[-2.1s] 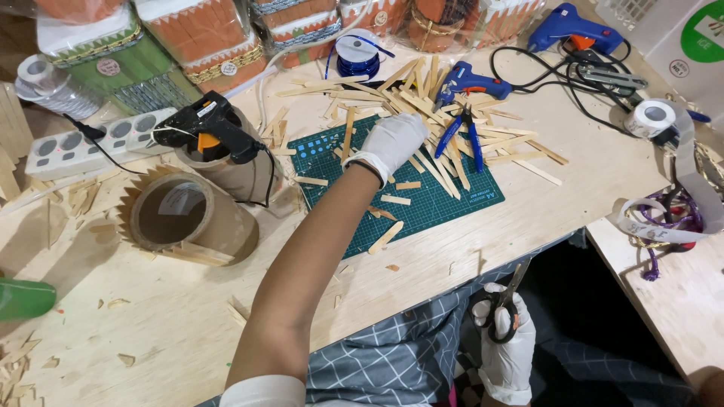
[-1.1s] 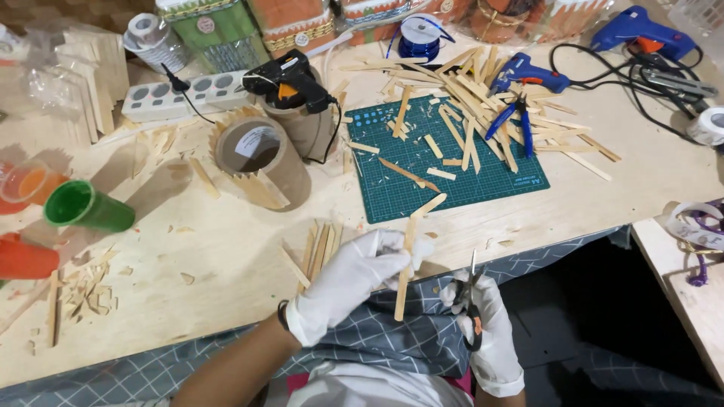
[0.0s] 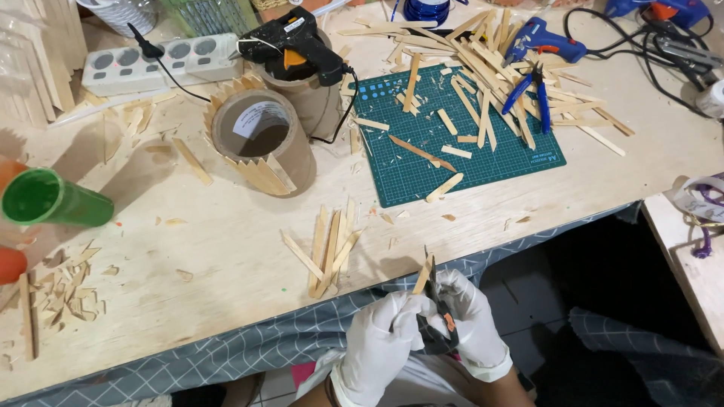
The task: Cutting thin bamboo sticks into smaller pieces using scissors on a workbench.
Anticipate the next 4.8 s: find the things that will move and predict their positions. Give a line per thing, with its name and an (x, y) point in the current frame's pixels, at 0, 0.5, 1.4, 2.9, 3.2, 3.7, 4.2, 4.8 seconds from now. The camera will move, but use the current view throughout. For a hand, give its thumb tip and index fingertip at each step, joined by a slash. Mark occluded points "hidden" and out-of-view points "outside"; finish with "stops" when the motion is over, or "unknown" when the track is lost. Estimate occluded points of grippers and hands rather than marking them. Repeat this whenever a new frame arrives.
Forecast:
black scissors with orange accents: (438, 300) (434, 298) (443, 297) (515, 246) (516, 256) (531, 254) (528, 262) (541, 266)
thin flat bamboo stick: (416, 292) (414, 292) (423, 294) (348, 234) hidden hidden hidden hidden
left hand: (408, 309)/(426, 308) (409, 311)/(422, 302) (415, 313)/(417, 327) (367, 230)/(353, 243) (423, 149)/(425, 163) (449, 107)/(461, 106) (438, 106)/(451, 92) (454, 60)/(469, 64)
right hand: (427, 313)/(431, 284) (425, 314)/(430, 286) (444, 312)/(427, 283) (510, 258)/(504, 248) (508, 271)/(503, 261) (523, 266)/(517, 263) (521, 272)/(513, 271) (532, 276)/(531, 278)

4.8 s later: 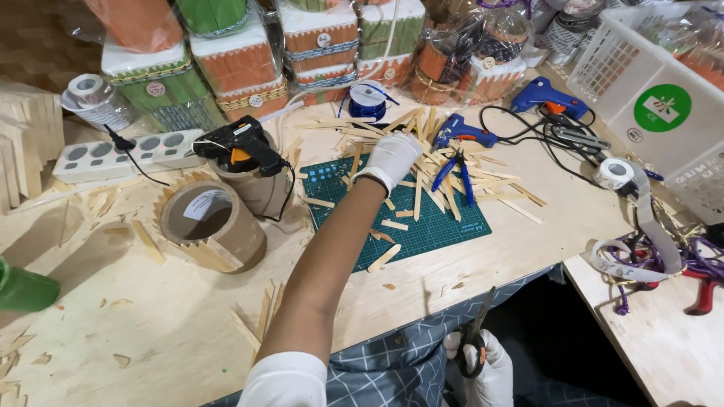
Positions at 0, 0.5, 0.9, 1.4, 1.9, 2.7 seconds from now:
black scissors with orange accents: (474, 333) (466, 340) (429, 346) (368, 378) (355, 383) (364, 385)
thin flat bamboo stick: hidden (410, 139) (368, 291) (343, 358) (340, 369) (342, 379)
left hand: (389, 150)/(402, 153) (400, 156)/(410, 155) (373, 279)/(371, 287) (342, 361)/(347, 362) (338, 379)/(344, 392) (340, 398)/outside
right hand: (466, 345)/(467, 347) (456, 352)/(456, 354) (421, 363)/(423, 355) (359, 393)/(378, 384) (345, 398)/(359, 382) (347, 400)/(369, 385)

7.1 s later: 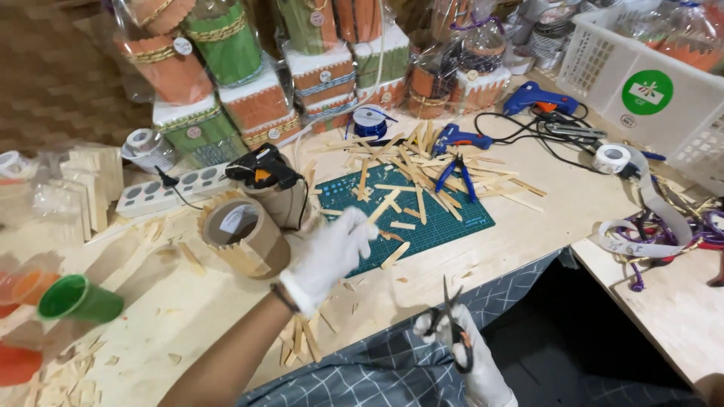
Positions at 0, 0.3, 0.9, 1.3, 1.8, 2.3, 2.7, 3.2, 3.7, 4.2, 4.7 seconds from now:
black scissors with orange accents: (451, 322) (404, 342) (368, 357) (363, 355) (362, 354) (403, 307) (425, 304) (453, 297) (475, 314) (506, 309) (505, 321)
thin flat bamboo stick: (377, 213) (362, 317) (355, 355) (360, 360) (367, 364) (375, 368) (316, 312) (304, 318) stops
left hand: (368, 228)/(369, 237) (349, 337)/(366, 344) (339, 372)/(346, 371) (342, 376)/(353, 373) (354, 382)/(356, 377) (358, 380)/(374, 379) (310, 327)/(301, 317) (284, 302)/(270, 316) (381, 171)/(403, 148) (389, 162)/(397, 166) (398, 163)/(398, 170)
right hand: outside/(438, 381) (398, 354)/(404, 324) (367, 372)/(368, 342) (368, 372)/(366, 345) (360, 369)/(359, 343) (394, 322)/(398, 298) (418, 317)/(419, 299) (451, 307)/(448, 292) (477, 325)/(476, 306) (509, 319)/(502, 302) (508, 334)/(499, 314)

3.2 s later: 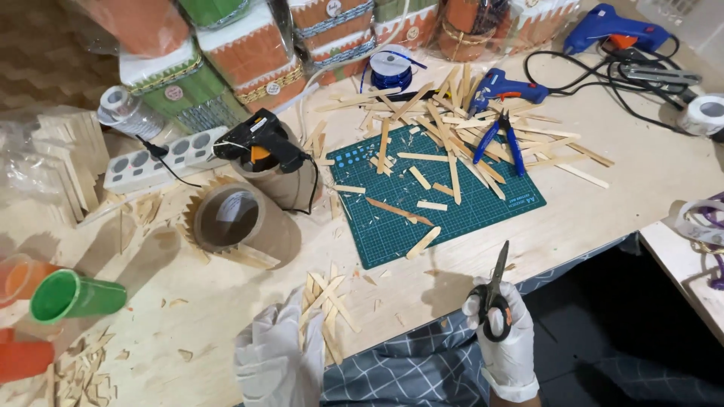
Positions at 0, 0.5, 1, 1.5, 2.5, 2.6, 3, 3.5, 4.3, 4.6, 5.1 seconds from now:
black scissors with orange accents: (494, 294) (515, 306) (554, 305) (551, 317) (496, 312) (483, 330) (442, 399) (411, 388) (406, 371) (404, 371) (413, 353)
thin flat bamboo stick: hidden hidden hidden hidden (466, 194) (445, 256) (412, 365) (392, 376) (390, 366) (392, 364) (407, 373)
left hand: (298, 296)/(284, 307) (407, 132)/(435, 102) (414, 118)/(424, 123) (427, 120)/(426, 128) (446, 215)/(452, 232) (418, 288)/(417, 304) (400, 402)/outside (383, 405)/outside (385, 404)/outside (385, 403)/outside outside
right hand: (492, 308)/(487, 286) (518, 321)/(516, 296) (559, 318)/(548, 294) (555, 333)/(543, 306) (489, 324)/(486, 299) (474, 346)/(481, 319) outside/(427, 367) outside/(406, 373) (404, 397)/(406, 359) (397, 391)/(398, 360) (406, 376)/(410, 354)

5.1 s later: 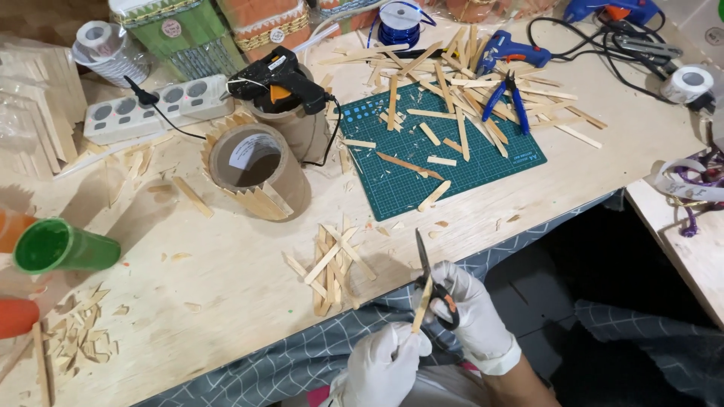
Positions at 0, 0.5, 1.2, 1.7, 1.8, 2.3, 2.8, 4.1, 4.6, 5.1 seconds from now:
black scissors with orange accents: (433, 284) (492, 250) (543, 248) (551, 243) (547, 242) (538, 239) (518, 249) (441, 295) (435, 307) (431, 309)
thin flat bamboo stick: (422, 308) (341, 259) hidden hidden hidden hidden hidden (349, 261) stops
thin flat bamboo stick: hidden hidden hidden hidden hidden (455, 49) (488, 74) (428, 308) (408, 294) (408, 297)
left hand: (410, 343)/(415, 353) (347, 268)/(346, 286) (448, 107)/(461, 115) (433, 71)/(444, 51) (431, 76)/(442, 70) (439, 84)/(447, 51) (457, 98)/(454, 109) (422, 299)/(427, 304) (405, 293)/(404, 301) (403, 295)/(402, 310)
right hand: (429, 302)/(429, 285) (488, 262)/(482, 250) (540, 256)/(535, 255) (546, 249)/(548, 255) (541, 249)/(544, 255) (530, 246)/(537, 251) (502, 263)/(519, 261) (434, 309)/(435, 276) (430, 323)/(428, 289) (424, 326)/(425, 296)

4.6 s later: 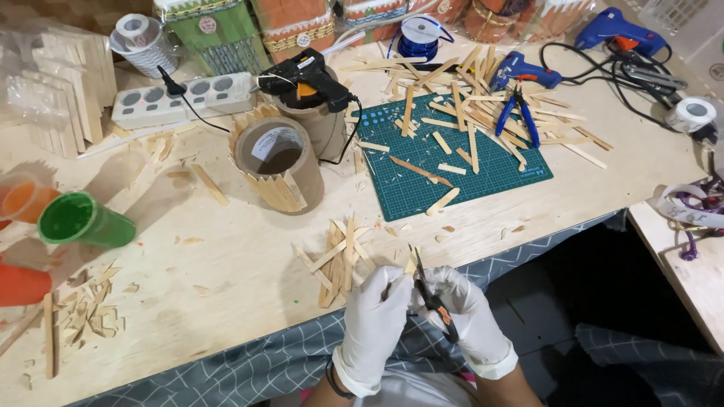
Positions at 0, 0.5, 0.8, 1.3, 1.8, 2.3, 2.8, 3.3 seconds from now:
black scissors with orange accents: (430, 297) (426, 299) (431, 302) (431, 301) (428, 300) (431, 290) (487, 257) (433, 255)
thin flat bamboo stick: (405, 283) (404, 285) (411, 290) (412, 295) (407, 297) (410, 294) (358, 260) (401, 290)
left hand: (402, 282)/(400, 290) (400, 283)/(398, 297) (407, 290)/(405, 300) (409, 297)/(409, 301) (402, 301)/(402, 306) (405, 300)/(405, 311) (352, 250)/(355, 260) (394, 277)/(402, 294)
right hand: (424, 312)/(424, 281) (418, 314)/(421, 287) (420, 317)/(425, 289) (420, 313)/(427, 288) (427, 323)/(421, 292) (428, 310)/(432, 294) (481, 266)/(474, 252) (412, 276)/(419, 235)

